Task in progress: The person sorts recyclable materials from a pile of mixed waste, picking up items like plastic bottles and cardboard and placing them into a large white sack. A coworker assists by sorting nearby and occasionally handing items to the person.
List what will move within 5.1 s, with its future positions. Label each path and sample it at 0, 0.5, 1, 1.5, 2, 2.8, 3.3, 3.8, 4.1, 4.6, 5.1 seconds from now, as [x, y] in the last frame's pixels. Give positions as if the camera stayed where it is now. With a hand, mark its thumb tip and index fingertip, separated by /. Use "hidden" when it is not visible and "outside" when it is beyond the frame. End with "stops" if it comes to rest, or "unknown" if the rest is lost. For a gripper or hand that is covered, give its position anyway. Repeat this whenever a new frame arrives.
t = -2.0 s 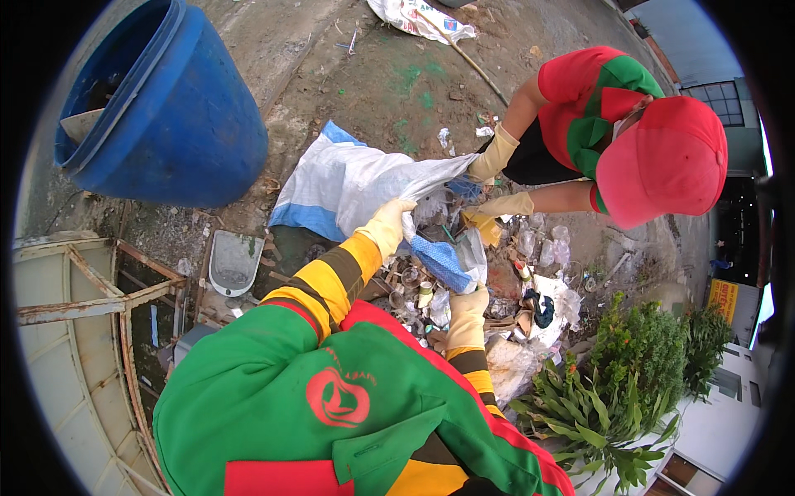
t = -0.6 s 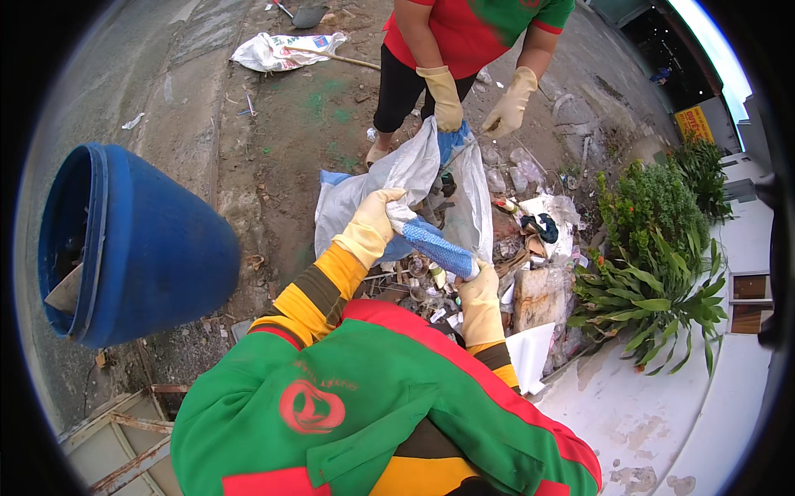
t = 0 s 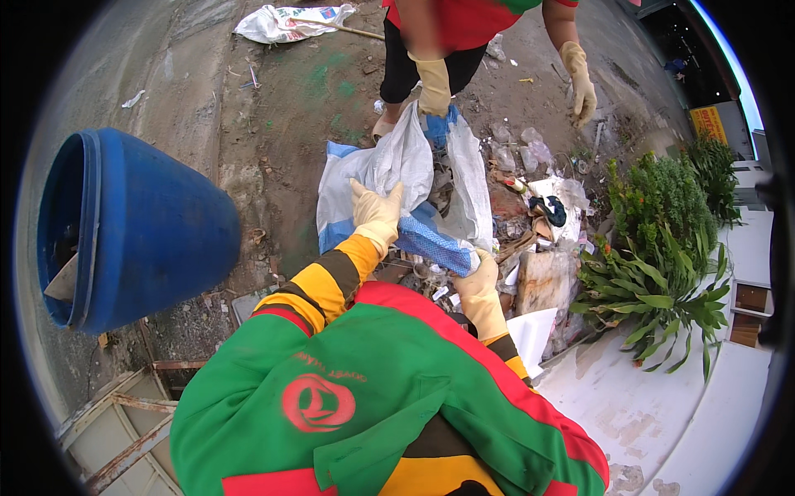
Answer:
white and blue woven sack: [404, 192] [416, 181] [422, 200] [438, 206] [450, 223] [449, 222] [454, 221] [457, 219] [466, 220] [458, 217] [470, 211]
left hand: [400, 185]/[363, 179] [438, 225]/[398, 185] [407, 227]/[387, 211] [412, 212]/[415, 213] [459, 203]/[469, 205] [456, 220]/[460, 216] [450, 218]/[454, 216] [449, 219]/[426, 211] [443, 233]/[421, 196] [455, 250]/[433, 249] [458, 221]/[466, 224]
right hand: [448, 261]/[459, 247] [458, 254]/[457, 242] [472, 257]/[469, 247] [494, 256]/[490, 249] [515, 291]/[507, 293] [479, 274]/[511, 284] [518, 266]/[507, 260] [511, 257]/[501, 246] [514, 263]/[503, 250] [503, 265]/[493, 255] [513, 259]/[492, 257]

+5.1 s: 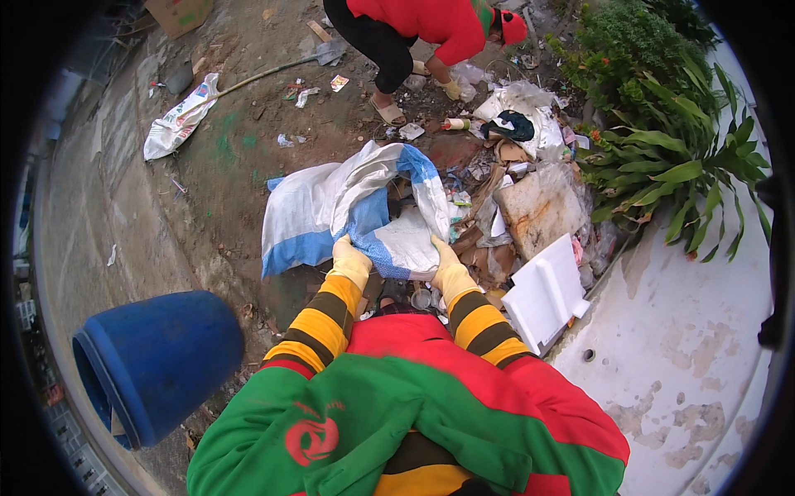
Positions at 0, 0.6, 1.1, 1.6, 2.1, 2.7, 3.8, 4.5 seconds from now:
white and blue woven sack: [358, 211] [342, 212] [339, 207] [332, 215] [338, 214] [352, 192] [365, 206] [356, 207]
left hand: [348, 230]/[364, 224] [354, 205]/[376, 210] [331, 190]/[352, 190] [314, 194]/[329, 192] [323, 181]/[336, 183] [348, 151]/[353, 157] [358, 210]/[361, 212] [352, 215]/[356, 217]
right hand: [439, 232]/[419, 240] [415, 258]/[418, 274] [414, 246]/[402, 258] [417, 240]/[406, 245] [416, 236]/[411, 246] [418, 228]/[422, 242] [416, 266]/[414, 274] [418, 265]/[415, 272]

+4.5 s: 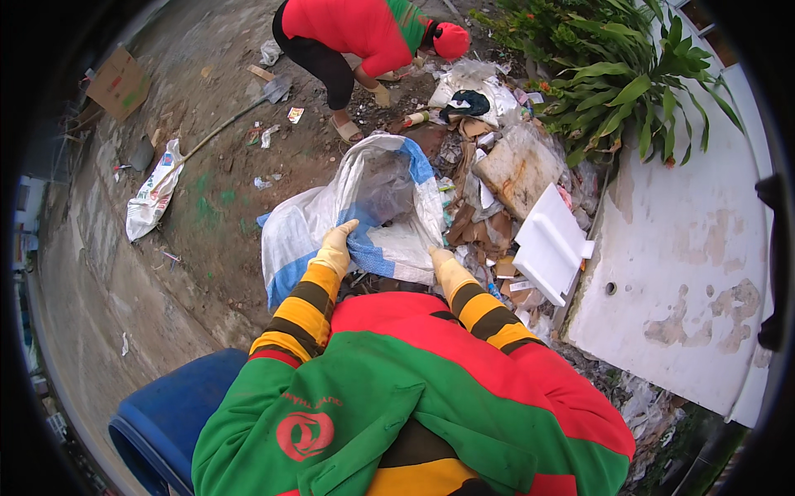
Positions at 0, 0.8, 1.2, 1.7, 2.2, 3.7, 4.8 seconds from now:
left hand: [354, 220]/[358, 222] [355, 219]/[358, 222] [353, 219]/[356, 221] [352, 219]/[355, 220] [353, 219]/[355, 221] [329, 196]/[340, 193] [329, 210]/[339, 210]
right hand: [428, 250]/[427, 259] [433, 249]/[430, 257] [434, 250]/[431, 259] [433, 250]/[429, 258] [431, 248]/[427, 256] [434, 233]/[429, 241] [424, 240]/[423, 250]

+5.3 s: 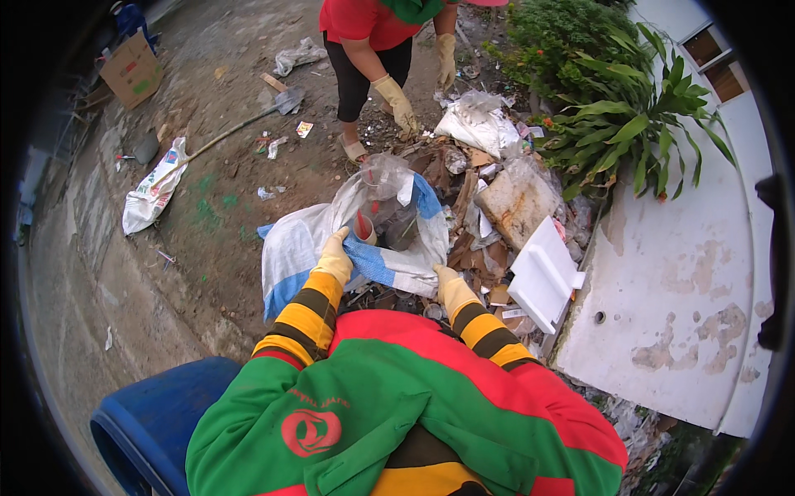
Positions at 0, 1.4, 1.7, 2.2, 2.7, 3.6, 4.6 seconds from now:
white and blue woven sack: [355, 239] [354, 238] [350, 240] [333, 246] [336, 248] [336, 244] [336, 241]

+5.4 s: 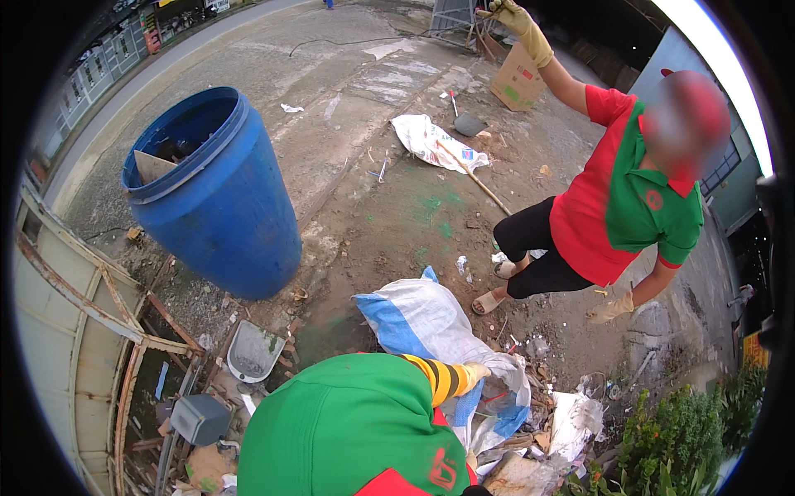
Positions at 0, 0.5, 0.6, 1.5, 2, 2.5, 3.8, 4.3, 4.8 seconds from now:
white and blue woven sack: [445, 347] [447, 352] [445, 355] [468, 388] [470, 395] stops
left hand: [489, 373]/[482, 376] [484, 378]/[481, 383] [483, 384]/[480, 389] [476, 392]/[473, 399] [476, 392]/[472, 398] [472, 391]/[468, 395] [474, 392]/[471, 399] [477, 390]/[476, 397] [470, 410]/[444, 406]
right hand: [473, 447]/[447, 462] [468, 451]/[452, 462] [468, 453]/[456, 461] [465, 462]/[454, 467] stops

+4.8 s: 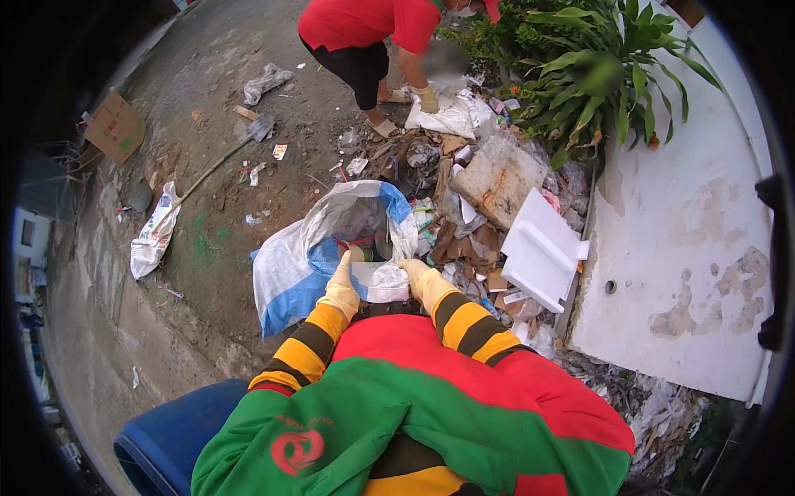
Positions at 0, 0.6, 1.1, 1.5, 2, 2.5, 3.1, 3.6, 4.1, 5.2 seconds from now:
white and blue woven sack: [335, 252] [340, 247] [326, 249] [284, 270] [255, 268] [295, 254] [314, 250] [316, 250] [332, 278] [301, 249]
left hand: [345, 255]/[347, 277] [350, 276]/[366, 280] [334, 291]/[346, 287] [213, 285]/[237, 270] [192, 226]/[200, 228] [248, 228]/[254, 225] [290, 204]/[298, 203] [287, 205]/[290, 205] [330, 291]/[334, 289] [278, 258]/[279, 239]
right hand: [396, 262]/[386, 269] [414, 237]/[442, 240] [392, 238]/[422, 236] [378, 285]/[370, 284] [353, 282]/[341, 281] [404, 242]/[397, 237] [431, 221]/[417, 221] [440, 207]/[429, 210] [449, 271]/[440, 276] [415, 247]/[407, 238]

